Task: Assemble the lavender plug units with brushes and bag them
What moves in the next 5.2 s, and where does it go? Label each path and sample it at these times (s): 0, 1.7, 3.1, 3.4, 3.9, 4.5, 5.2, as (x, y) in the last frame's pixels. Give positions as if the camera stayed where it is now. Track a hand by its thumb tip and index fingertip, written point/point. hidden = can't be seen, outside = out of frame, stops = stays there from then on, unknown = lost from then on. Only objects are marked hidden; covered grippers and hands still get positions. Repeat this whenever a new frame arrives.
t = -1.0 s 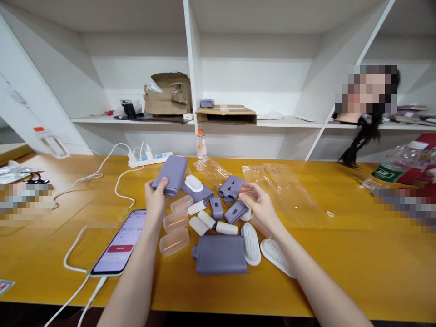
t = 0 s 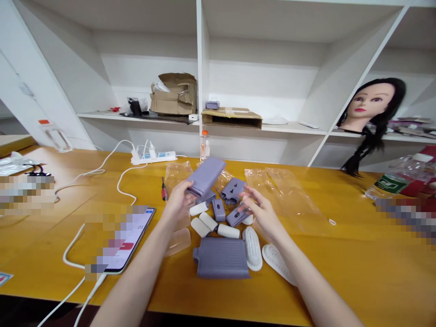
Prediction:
assembled lavender plug unit: (206, 176) hidden (197, 171) stops
lavender ribbed housing with slots: (222, 258) (222, 258) (208, 223) (225, 260) (223, 260) (220, 262) (220, 262)
right hand: (243, 195)/(242, 186) (242, 200)/(239, 198) (247, 204)/(243, 202) (261, 200)/(256, 197) (239, 211)/(238, 201) (239, 216)/(240, 209) (235, 225)/(232, 210)

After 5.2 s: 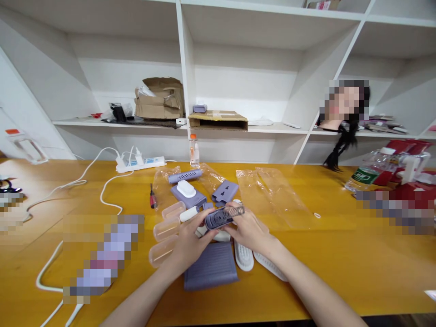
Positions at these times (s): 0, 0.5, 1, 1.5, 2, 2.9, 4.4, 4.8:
lavender ribbed housing with slots: (211, 266) (211, 266) (213, 263) (200, 199) (177, 194) (199, 205) stops
lavender end cap: (221, 218) (222, 213) (251, 193) (256, 193) (246, 205) (230, 215) stops
left hand: (214, 227)/(214, 209) (219, 222)/(211, 213) (217, 302)/(221, 244) (189, 194)/(196, 186) (158, 190)/(163, 185) (186, 197)/(195, 189) (192, 201)/(192, 193) (191, 201)/(193, 191)
right hand: (225, 226)/(221, 212) (225, 223)/(221, 206) (251, 194)/(248, 190) (260, 190)/(257, 187) (248, 203)/(245, 197) (229, 211)/(226, 206) (232, 209)/(227, 205) (232, 208)/(228, 204)

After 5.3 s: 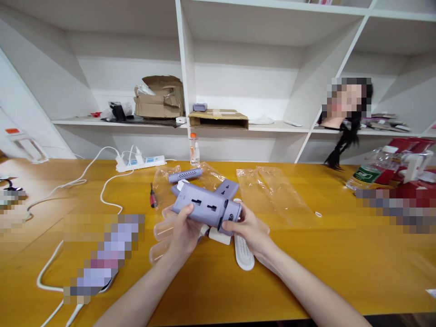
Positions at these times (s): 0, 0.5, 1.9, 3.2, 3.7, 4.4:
lavender ribbed housing with slots: (201, 204) (204, 207) (191, 208) (193, 211) stops
lavender end cap: (231, 217) (233, 218) (227, 225) (227, 230) (228, 232) (229, 235)
left hand: (193, 202)/(194, 190) (195, 203)/(198, 192) (196, 208)/(203, 195) (197, 209)/(204, 198) (201, 216)/(204, 202) (202, 217)/(208, 202)
right hand: (222, 225)/(229, 206) (225, 225)/(228, 207) (231, 226)/(225, 210) (227, 231)/(225, 216) (228, 230)/(224, 211) (226, 232)/(222, 215)

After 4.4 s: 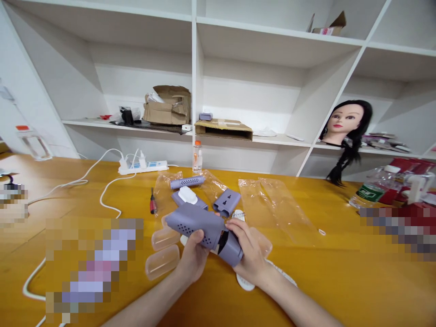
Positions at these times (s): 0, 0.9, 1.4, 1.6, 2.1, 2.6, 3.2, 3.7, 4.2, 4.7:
lavender ribbed housing with slots: (196, 223) (200, 227) (202, 228) (203, 226) (212, 203) (202, 212) (202, 216) (202, 218) (201, 219) (202, 223)
lavender end cap: (231, 249) (230, 249) (229, 254) (226, 247) (231, 228) (223, 232) (226, 237) (226, 239) (230, 235) (232, 237)
left hand: (204, 227)/(210, 212) (208, 233)/(211, 216) (208, 233)/(213, 217) (203, 223)/(211, 215) (210, 218)/(205, 202) (198, 210)/(208, 203) (207, 222)/(205, 206) (208, 224)/(206, 209) (196, 221)/(204, 205) (204, 228)/(206, 210)
right hand: (228, 245)/(226, 227) (227, 249)/(222, 219) (221, 254)/(223, 220) (213, 280)/(224, 218) (231, 231)/(234, 209) (216, 254)/(228, 210) (216, 254)/(230, 214) (217, 255)/(230, 215) (220, 260)/(227, 214) (219, 261)/(227, 218)

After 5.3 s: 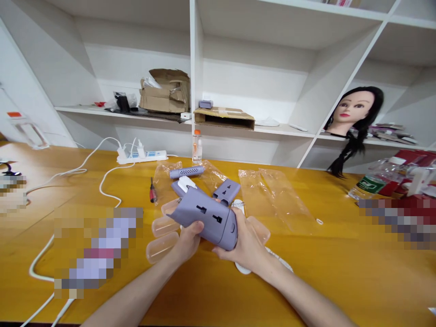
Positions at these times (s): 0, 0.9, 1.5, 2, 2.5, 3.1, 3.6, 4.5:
lavender ribbed housing with slots: (202, 214) (202, 214) (204, 198) (206, 205) (206, 207) (206, 210) (206, 206) (195, 206)
lavender end cap: (230, 230) (229, 229) (233, 218) (231, 224) (233, 226) (235, 226) (235, 223) (220, 222)
left hand: (204, 221)/(208, 202) (204, 218)/(208, 201) (192, 197)/(209, 194) (201, 201)/(204, 196) (201, 206)/(197, 193) (203, 212)/(201, 197) (203, 208)/(198, 193) (199, 212)/(210, 197)
right hand: (216, 249)/(226, 212) (215, 249)/(226, 210) (222, 228)/(227, 209) (228, 223)/(222, 222) (225, 233)/(223, 214) (227, 239)/(225, 220) (225, 233)/(225, 214) (214, 244)/(227, 201)

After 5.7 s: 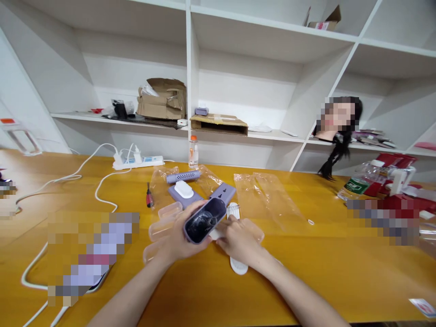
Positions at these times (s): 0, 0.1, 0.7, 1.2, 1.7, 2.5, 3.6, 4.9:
lavender end cap: hidden hidden (198, 280) (197, 283) (197, 282) (195, 273) (197, 285) (191, 288)
small white rounded insert: (217, 234) (225, 225) (247, 211) (244, 213) (242, 218) (244, 226) (238, 221) hidden
right hand: (221, 239)/(217, 236) (227, 230)/(222, 226) (245, 209)/(239, 196) (238, 215)/(236, 202) (236, 221)/(232, 206) (238, 232)/(229, 214) (238, 217)/(223, 208) unknown

